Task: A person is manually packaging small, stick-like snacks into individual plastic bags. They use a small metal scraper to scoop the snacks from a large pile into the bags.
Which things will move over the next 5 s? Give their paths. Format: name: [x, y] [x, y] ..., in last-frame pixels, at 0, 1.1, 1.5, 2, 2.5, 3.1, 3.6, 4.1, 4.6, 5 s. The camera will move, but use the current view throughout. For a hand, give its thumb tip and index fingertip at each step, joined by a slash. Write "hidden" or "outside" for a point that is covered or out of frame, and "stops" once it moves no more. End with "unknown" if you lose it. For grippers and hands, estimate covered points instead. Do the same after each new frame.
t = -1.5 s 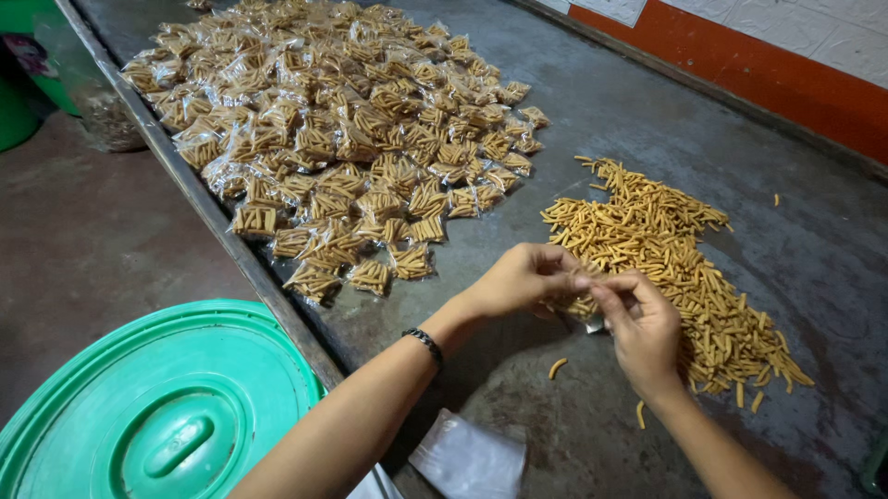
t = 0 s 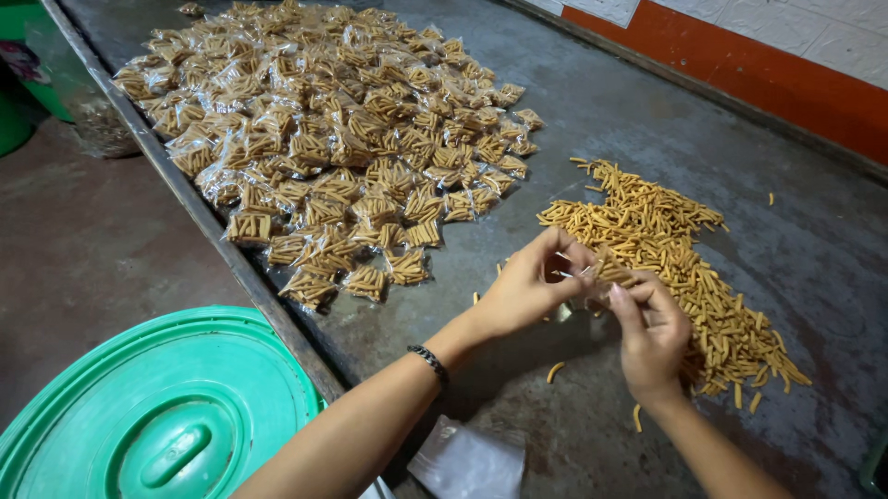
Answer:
small metal scraper: [566, 310] [573, 293] [572, 288] [570, 289] [562, 299] [591, 311] [583, 293] [592, 281] stops
small clear snack bag: hidden hidden hidden [500, 398] [519, 258] [573, 277] [507, 265] [529, 266] [526, 267] [532, 273]
left hand: [591, 284]/[585, 269] [318, 189]/[316, 164] [489, 355]/[481, 328] [474, 390]/[482, 391] [519, 231]/[516, 229] [585, 253]/[587, 252] [509, 253]/[508, 251] [518, 249]/[515, 272] [527, 256]/[532, 272] [532, 264]/[524, 284]
right hand: [615, 289]/[615, 311] [606, 285]/[597, 303] [576, 298]/[582, 291] [579, 296]/[585, 280] [573, 301]/[579, 290] [579, 307]/[574, 302] [598, 289]/[593, 285] [619, 276]/[618, 272] stops

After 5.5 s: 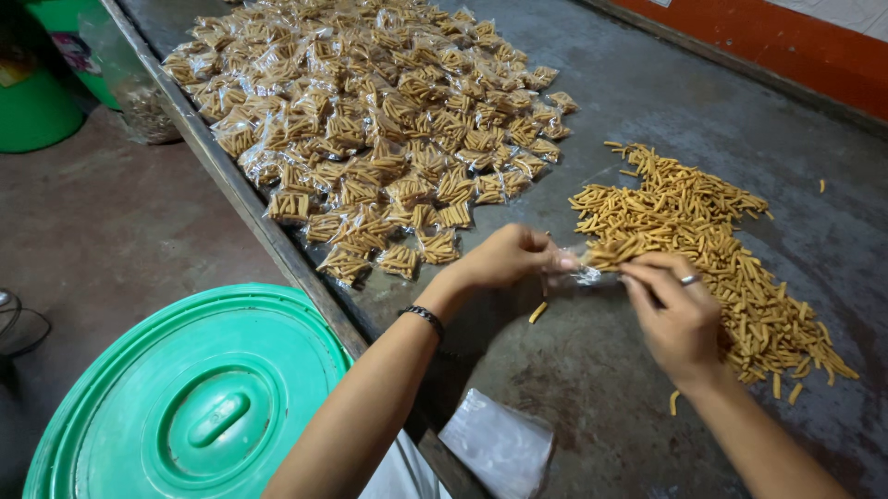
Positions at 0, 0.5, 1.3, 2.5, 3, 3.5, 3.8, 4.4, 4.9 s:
small metal scraper: [605, 270] [610, 260] [630, 247] [611, 264] [616, 257] [638, 246] [639, 246] [638, 246] [607, 264]
left hand: [574, 265]/[553, 277] [567, 258]/[562, 258] [571, 249]/[557, 272] [571, 268]/[566, 276] [570, 260]/[561, 272] [566, 268]/[568, 249] [558, 261]/[566, 247] [567, 253]/[568, 263] [569, 270]/[571, 269]
right hand: [627, 273]/[625, 264] [631, 267]/[630, 264] [657, 255]/[659, 251] [630, 263]/[630, 259] [641, 266]/[643, 256] [664, 254]/[665, 249] [664, 254]/[665, 250] [663, 254]/[664, 250] [631, 273]/[631, 264]

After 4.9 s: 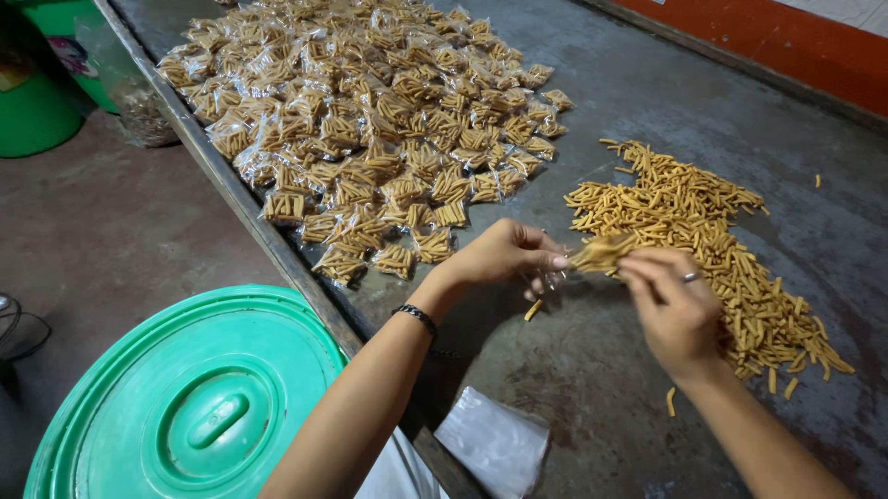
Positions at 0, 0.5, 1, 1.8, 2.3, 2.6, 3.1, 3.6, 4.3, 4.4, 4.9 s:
small metal scraper: [602, 261] [599, 259] [631, 239] stops
small clear snack bag: [554, 276] [568, 281] [564, 265] [598, 285] [589, 283] [593, 284] [580, 294] [583, 302] [589, 282] stops
left hand: [565, 267]/[567, 266] [569, 287]/[571, 283] [575, 289]/[575, 275] [592, 306]/[587, 292] [595, 295]/[594, 290] [589, 299]/[591, 294] [592, 307]/[591, 302] [588, 281]/[584, 279] [586, 288]/[590, 292] stops
right hand: [627, 270]/[627, 261] [610, 277]/[605, 270] [663, 252]/[662, 244] [632, 268]/[618, 259] [617, 277]/[607, 272] [629, 275]/[618, 260] [594, 285]/[596, 279] [597, 283]/[597, 284] [625, 273]/[612, 269] [616, 273]/[607, 263] [605, 276]/[607, 269]

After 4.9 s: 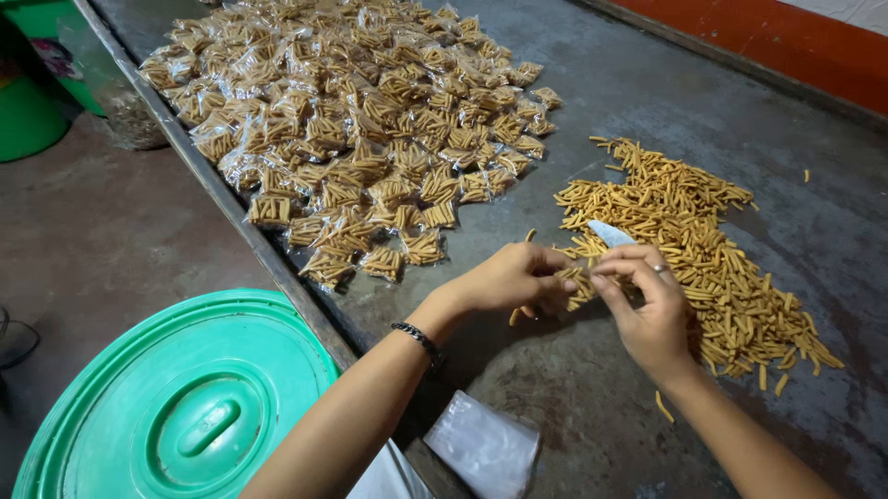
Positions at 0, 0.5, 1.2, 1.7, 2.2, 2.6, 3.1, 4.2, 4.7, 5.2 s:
small clear snack bag: [576, 284] [575, 289] [576, 282] [573, 283] [578, 293] [581, 296] [581, 295] [589, 286] [606, 257] [622, 274]
left hand: [574, 291]/[578, 294] [570, 295]/[580, 295] [571, 284]/[574, 291] [575, 304]/[582, 292] [587, 313]/[588, 291] [581, 308]/[581, 293] [577, 306]/[576, 302] [592, 279]/[590, 268] [587, 267]/[582, 267] [575, 289]/[625, 273]
right hand: [596, 275]/[598, 268] [581, 287]/[586, 271] [599, 271]/[600, 274] [595, 279]/[595, 272] [596, 284]/[595, 287] [591, 283]/[588, 283] [595, 286]/[591, 275] [608, 276]/[606, 276] [612, 272]/[624, 283] [649, 269]/[651, 288]

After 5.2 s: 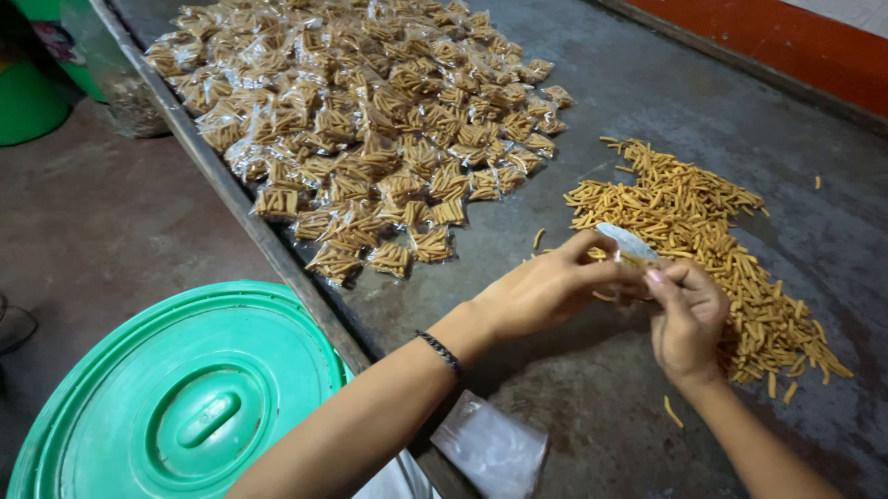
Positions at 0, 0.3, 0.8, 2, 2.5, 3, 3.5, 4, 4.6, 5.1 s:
small metal scraper: [629, 243] [629, 243] [629, 243] [764, 407] [746, 398] [814, 347] [685, 280] [712, 439] [606, 285] [598, 243]
small clear snack bag: [631, 276] [613, 272] [433, 136] hidden hidden hidden hidden hidden hidden hidden
small clear snack bag: hidden hidden hidden hidden hidden hidden hidden [463, 302] [455, 301] [530, 241]
stack of empty plastic bags: [490, 444] [490, 444] [490, 444] [490, 444] [489, 415] [463, 344] [465, 358] stops
left hand: [585, 290]/[637, 276] [598, 293]/[631, 275] [432, 132]/[428, 144] [482, 449]/[512, 403] [468, 408]/[478, 386] [455, 348]/[464, 320] [465, 346]/[471, 323] [453, 324]/[459, 316] [455, 287]/[454, 278] [524, 226]/[521, 230]
right hand: [658, 272]/[660, 291] [645, 283]/[651, 302] [617, 288]/[608, 313] [788, 382]/[758, 357] [783, 413]/[771, 411] [831, 352]/[815, 350] [674, 286]/[671, 283] [734, 436]/[723, 435] [626, 288]/[624, 283] [619, 252]/[614, 248]

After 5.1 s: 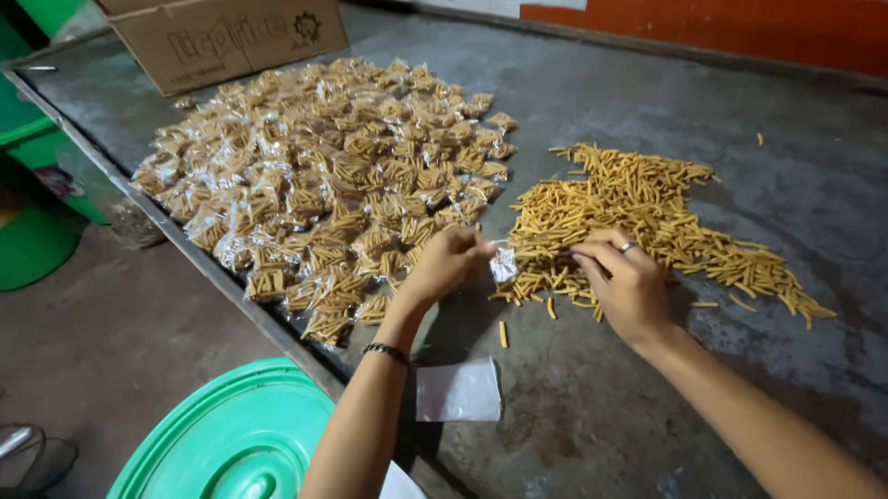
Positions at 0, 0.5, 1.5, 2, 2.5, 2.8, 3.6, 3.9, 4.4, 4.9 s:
small metal scraper: [552, 254] [557, 251] [553, 259] [553, 241] [537, 256] [567, 240] [557, 238] stops
small clear snack bag: [501, 263] [498, 266] [523, 299] [521, 289] [521, 304] [529, 290] [534, 286] [534, 299] [536, 300] [533, 289]
left hand: [492, 251]/[491, 254] [496, 248]/[496, 257] [532, 297]/[538, 277] [527, 285]/[530, 260] [533, 280]/[541, 293] [539, 310]/[541, 292] [541, 310]/[546, 296] [544, 303]/[540, 308] [546, 317]/[548, 309] [537, 302]/[543, 285]
right hand: [578, 256]/[572, 253] [581, 248]/[576, 245] [573, 254]/[569, 247] [577, 249]/[569, 244] [554, 267]/[545, 264] [587, 252]/[574, 251] [559, 270]/[547, 269] [541, 282]/[537, 274] [551, 271]/[538, 271] [555, 267]/[548, 263]

